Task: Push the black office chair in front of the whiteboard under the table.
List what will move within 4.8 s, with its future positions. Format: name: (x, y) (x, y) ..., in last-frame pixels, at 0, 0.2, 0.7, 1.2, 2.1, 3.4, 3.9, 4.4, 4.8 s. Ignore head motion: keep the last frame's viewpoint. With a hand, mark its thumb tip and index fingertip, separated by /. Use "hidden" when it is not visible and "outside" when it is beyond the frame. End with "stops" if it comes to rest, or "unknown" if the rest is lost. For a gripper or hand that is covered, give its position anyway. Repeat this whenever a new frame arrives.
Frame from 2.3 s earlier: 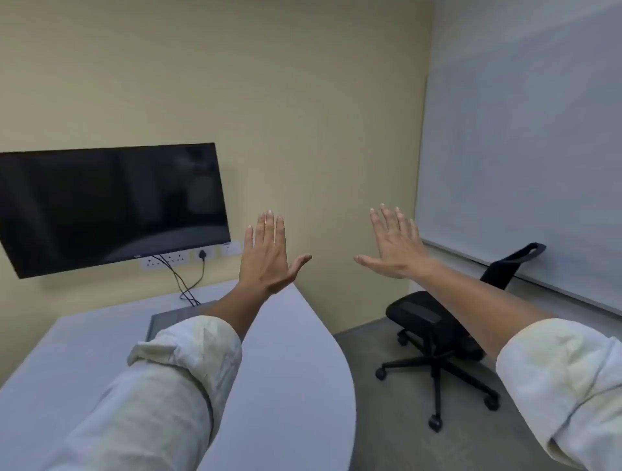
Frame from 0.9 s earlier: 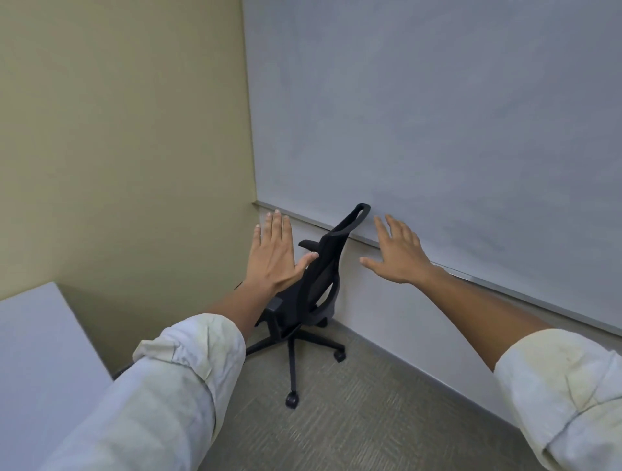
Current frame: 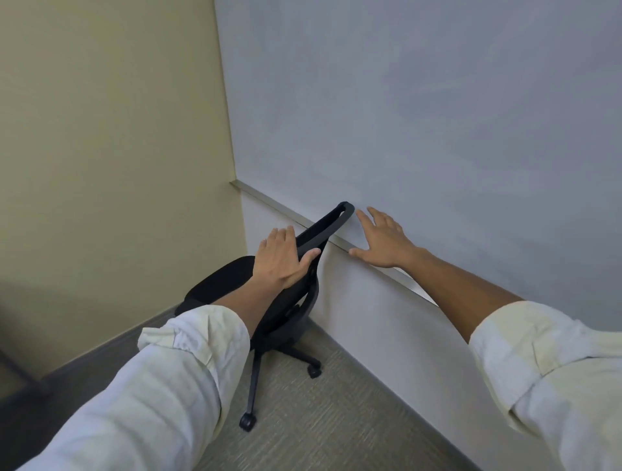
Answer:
black office chair: (277, 306) (283, 307) (271, 296) (269, 309) (233, 328) (124, 327) (102, 311) (61, 313) (30, 303)
left hand: (315, 247)/(289, 233) (319, 243)/(300, 240) (314, 243)/(294, 253) (285, 264)/(268, 275) (258, 287)/(250, 300) (125, 279)/(122, 295) (95, 269)/(98, 280) (37, 281)/(38, 291) (2, 281)/(3, 292)
right hand: (350, 249)/(360, 208) (345, 240)/(350, 205) (340, 232)/(339, 214) (329, 243)/(337, 241) (293, 249)/(298, 242) (152, 236)/(154, 233) (112, 229)/(113, 225) (58, 238)/(58, 233) (20, 238)/(20, 232)

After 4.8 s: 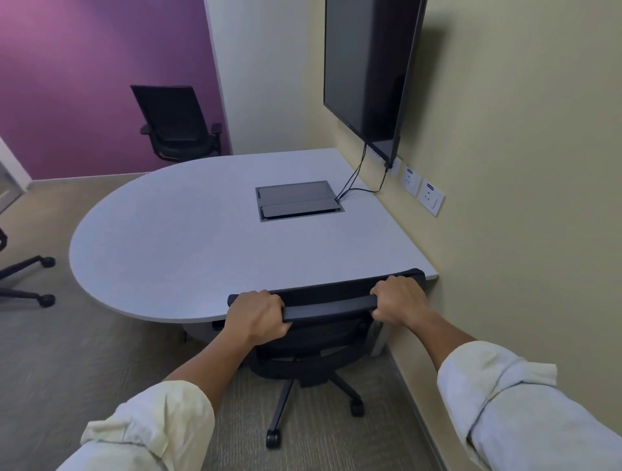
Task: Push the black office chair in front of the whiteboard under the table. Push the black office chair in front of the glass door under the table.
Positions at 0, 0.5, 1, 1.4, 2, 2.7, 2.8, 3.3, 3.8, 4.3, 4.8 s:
black office chair: (313, 338) (324, 309) (324, 319) (278, 341) stops
left hand: (287, 313)/(273, 317) (295, 288)/(282, 296) (298, 298)/(295, 290) (239, 304)/(228, 278) outside outside outside outside outside outside outside
right hand: (383, 312)/(387, 311) (380, 284)/(386, 280) (373, 284)/(382, 283) (314, 285)/(316, 269) (101, 301)/(93, 264) outside outside outside outside outside outside

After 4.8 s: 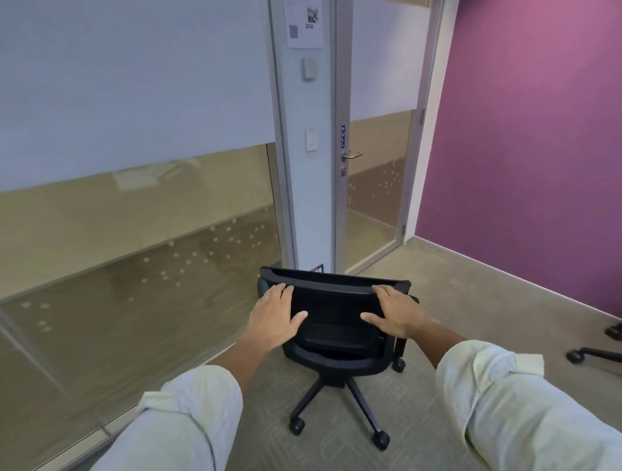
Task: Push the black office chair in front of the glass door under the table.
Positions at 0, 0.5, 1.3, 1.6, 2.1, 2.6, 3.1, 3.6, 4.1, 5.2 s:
black office chair: (335, 328) (338, 333) (335, 353) (346, 376) (376, 401) (388, 412) (372, 452) outside outside outside
left hand: (304, 309)/(288, 283) (300, 291)/(292, 285) (287, 307)/(280, 306) (293, 329)/(283, 329) (315, 338)/(305, 334) (337, 324)/(333, 318) (329, 339)/(328, 334) (364, 371)/(371, 373) (434, 392)/(439, 393) (468, 394)/(475, 402)
right hand: (362, 312)/(376, 284) (363, 301)/(373, 300) (347, 327)/(361, 332) (359, 363)/(375, 373) (376, 396)/(391, 414) (359, 400)/(360, 418) (306, 428)/(300, 451) outside outside outside

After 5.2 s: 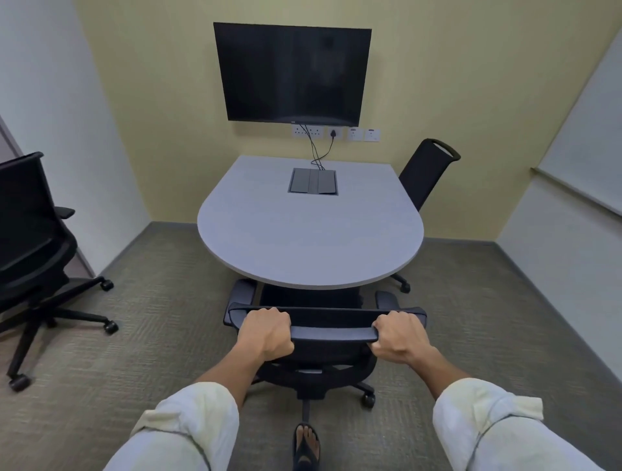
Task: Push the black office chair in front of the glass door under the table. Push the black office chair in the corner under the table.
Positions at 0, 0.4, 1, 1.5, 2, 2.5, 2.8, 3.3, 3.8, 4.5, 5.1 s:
black office chair: (316, 350) (320, 339) (312, 324) (316, 330) (288, 328) stops
left hand: (282, 339)/(279, 338) (291, 311)/(289, 312) (286, 281)/(281, 284) (293, 293)/(292, 283) (185, 251)/(172, 249) (10, 244)/outside outside outside outside outside outside
right hand: (379, 341)/(384, 342) (381, 314)/(386, 314) (364, 284)/(371, 286) (354, 299)/(358, 296) (225, 247)/(222, 235) (95, 229)/(95, 201) (49, 215)/(49, 188) (17, 181)/(16, 162) outside (10, 173)/(15, 174) (24, 186)/(32, 187)

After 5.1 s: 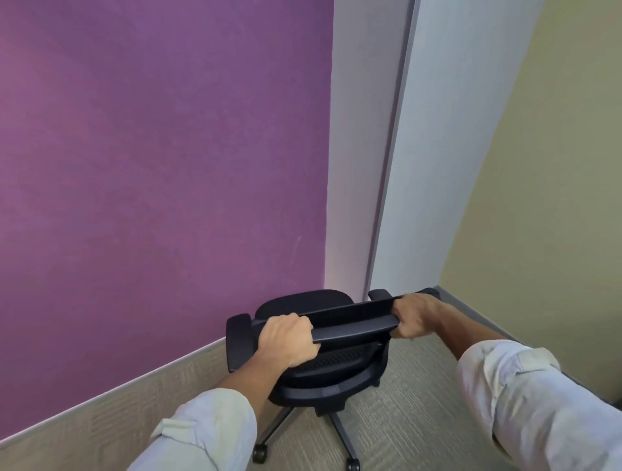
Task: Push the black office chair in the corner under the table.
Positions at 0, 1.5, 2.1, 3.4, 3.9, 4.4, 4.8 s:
black office chair: (326, 354) (414, 399) (448, 388) (468, 341) (506, 346) (536, 349) (557, 350)
left hand: (315, 340)/(304, 341) (367, 335)/(362, 335) (412, 304)/(409, 304) (448, 237)/(447, 236) (487, 236)/(487, 235) (533, 237)/(533, 236) (563, 238)/(563, 236)
right hand: (393, 332)/(398, 328) (459, 405)/(477, 426) (492, 369)/(505, 386) (461, 270)/(460, 282) (492, 264)/(492, 271) (531, 254)/(531, 261) (553, 252)/(550, 259)

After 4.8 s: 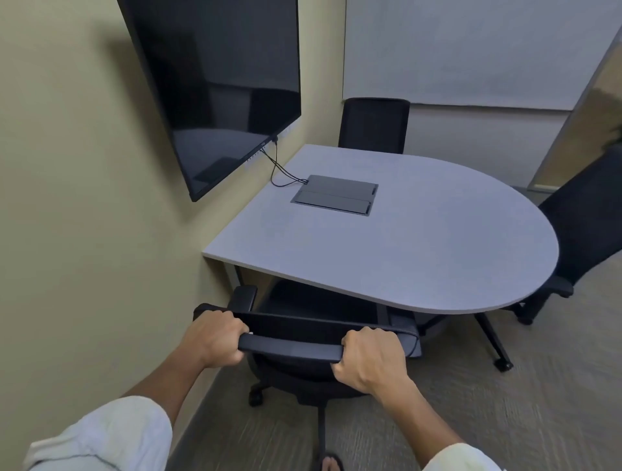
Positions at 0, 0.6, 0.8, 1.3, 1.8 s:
black office chair: (311, 357) (296, 309) (305, 297) (299, 282) (300, 287)
left hand: (238, 345)/(232, 345) (244, 293)/(245, 292) (252, 282)/(252, 281) (247, 261)/(246, 261) (254, 262)/(254, 261)
right hand: (338, 356)/(351, 359) (325, 302)/(336, 305) (333, 289)/(342, 290) (321, 271)/(331, 276) (316, 273)/(327, 274)

